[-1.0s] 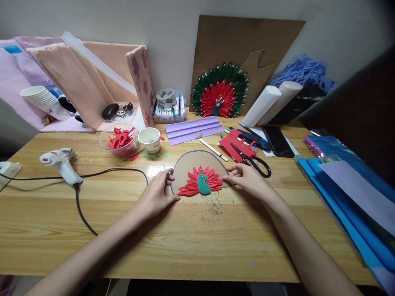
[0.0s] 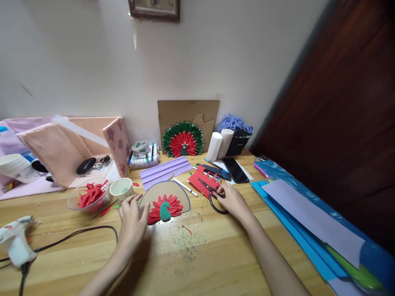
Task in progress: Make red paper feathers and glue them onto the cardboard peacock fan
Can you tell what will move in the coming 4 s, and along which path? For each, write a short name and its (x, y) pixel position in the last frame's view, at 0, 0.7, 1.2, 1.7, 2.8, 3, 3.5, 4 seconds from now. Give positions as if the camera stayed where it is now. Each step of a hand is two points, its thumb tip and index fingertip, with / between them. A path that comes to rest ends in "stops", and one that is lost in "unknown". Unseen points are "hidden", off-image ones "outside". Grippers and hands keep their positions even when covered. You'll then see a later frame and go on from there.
black scissors: (214, 196) (235, 179) (226, 189) (240, 182) (209, 199) (206, 203) stops
red paper sheet: (203, 181) (197, 183) (195, 208) (209, 180) (184, 170) (184, 168) (186, 172) (186, 172)
left hand: (150, 202)/(146, 197) (192, 175)/(189, 175) (195, 189)/(203, 183) (199, 167)/(199, 181) (194, 167)/(187, 175) (195, 169)/(186, 176) (198, 172)/(190, 181) (195, 170)/(186, 179)
right hand: (217, 197)/(219, 195) (222, 180)/(227, 185) (212, 193)/(220, 195) (220, 181)/(230, 184) (217, 189)/(195, 201) (213, 194)/(192, 206) (215, 195)/(196, 208) (207, 199)/(200, 210)

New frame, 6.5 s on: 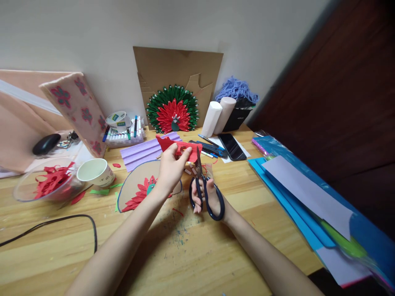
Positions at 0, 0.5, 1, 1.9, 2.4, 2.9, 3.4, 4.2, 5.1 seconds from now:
black scissors: (204, 186) (204, 185) (201, 190) (196, 200) (202, 190) stops
red paper sheet: (180, 149) (183, 148) (181, 148) (185, 161) (200, 151) (197, 152) (205, 156) (193, 157) (195, 157)
left hand: (192, 148)/(188, 154) (192, 147)/(188, 153) (187, 144)/(184, 151) (181, 147)/(178, 149) (189, 147)/(183, 157) (191, 150)/(184, 159) (193, 152)/(189, 161) (189, 149)/(183, 161) (191, 153)/(183, 164)
right hand: (210, 179)/(193, 192) (201, 181)/(195, 190) unknown

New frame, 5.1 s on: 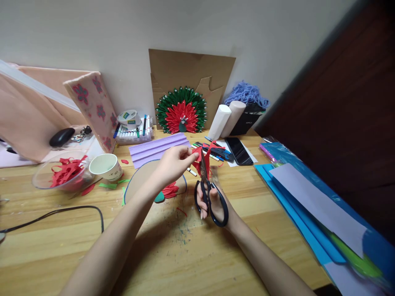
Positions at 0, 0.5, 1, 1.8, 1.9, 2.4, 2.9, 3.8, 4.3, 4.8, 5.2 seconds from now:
black scissors: (208, 190) (208, 189) (209, 189) (215, 180) (227, 172) (219, 177) (221, 175) stops
red paper sheet: (204, 158) (198, 159) (201, 164) (196, 173) stops
small red paper feather: hidden hidden hidden (192, 152) (194, 153) (201, 178) (207, 175) (212, 170) stops
left hand: (199, 154)/(191, 164) (198, 149)/(190, 161) (200, 153)/(192, 165) (193, 150)/(192, 158) (196, 152)/(195, 157) (202, 180)/(207, 170) (207, 177)/(210, 168) (210, 171)/(214, 172) (210, 170)/(211, 172) (211, 175)/(209, 178) (209, 175)/(208, 177)
right hand: (213, 190)/(199, 197) (211, 191)/(199, 196) (210, 189)/(200, 194) (212, 178)/(207, 184) (218, 168)/(214, 176) (215, 169)/(214, 169) (208, 177)/(207, 172) (215, 171)/(215, 170) (216, 172)/(216, 171) (212, 176)/(212, 174) (216, 175)/(215, 172)

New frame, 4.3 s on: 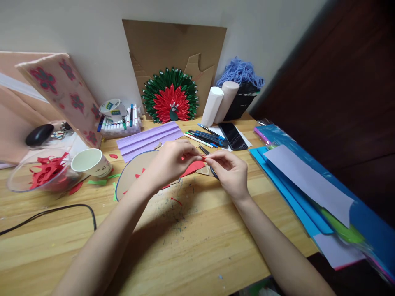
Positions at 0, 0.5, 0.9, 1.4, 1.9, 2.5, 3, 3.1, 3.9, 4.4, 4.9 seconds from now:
small red paper feather: (203, 158) (202, 159) (203, 159) (199, 164) (200, 165) (200, 163) (200, 164) (200, 164) (194, 155) (201, 159) (202, 158)
left hand: (200, 158)/(202, 160) (202, 162)/(200, 166) (200, 163)/(199, 165) (200, 165)/(199, 167) (202, 162)/(197, 170) (204, 162)/(199, 170) (202, 163)/(198, 170) (202, 162)/(198, 169) (195, 153)/(192, 161) (200, 161)/(202, 160) (198, 157)/(204, 158)
right hand: (207, 159)/(207, 158) (203, 163)/(203, 161) (207, 163)/(206, 159) (204, 165)/(200, 163) (206, 168)/(199, 166) (202, 163)/(200, 161) (201, 164)/(201, 162) (200, 165)/(202, 163) (205, 158)/(206, 155) (203, 160)/(202, 157) (206, 158)/(203, 157)

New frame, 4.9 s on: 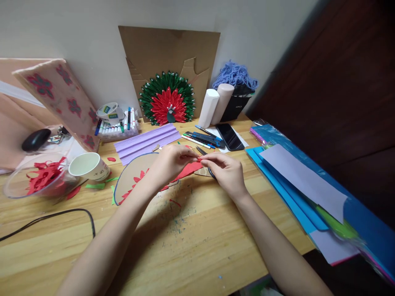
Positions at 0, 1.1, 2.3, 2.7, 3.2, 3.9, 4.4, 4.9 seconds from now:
left hand: (195, 159)/(201, 160) (198, 158)/(199, 162) (203, 161)/(200, 168) (199, 166)/(196, 170) (201, 164)/(196, 171) (204, 162)/(203, 168) (201, 159)/(199, 165) (198, 158)/(196, 163)
right hand: (203, 160)/(200, 158) (205, 161)/(203, 162) (206, 160)/(201, 158) (204, 164)/(201, 163) (204, 168)/(198, 166) (201, 162)/(202, 160) (202, 159)/(203, 162) (203, 159)/(206, 156)

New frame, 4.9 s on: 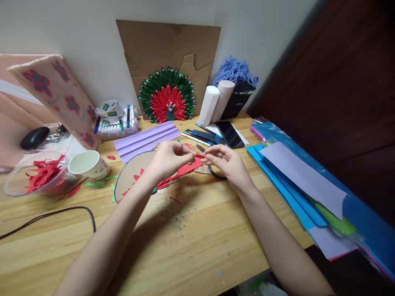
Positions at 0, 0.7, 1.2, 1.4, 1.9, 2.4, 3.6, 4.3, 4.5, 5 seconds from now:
small red paper feather: (200, 155) (203, 154) (205, 154) (204, 155) (203, 160) (206, 164) (207, 156) (205, 156) (203, 159) (205, 156)
left hand: (198, 155)/(196, 160) (200, 157)/(206, 157) (201, 154)/(203, 155) (202, 160)/(203, 158) (209, 161)/(203, 166) (209, 164)/(205, 171) (205, 159)/(209, 157) (205, 154)/(201, 164) (205, 156)/(199, 170) (208, 163)/(208, 159)
right hand: (203, 157)/(206, 154) (203, 158)/(204, 153) (203, 158)/(204, 152) (204, 157)/(205, 155) (204, 160)/(205, 156) (203, 165)/(205, 158) (207, 156)/(208, 153) (205, 159)/(206, 155) (204, 163)/(205, 154) (207, 157)/(207, 154)

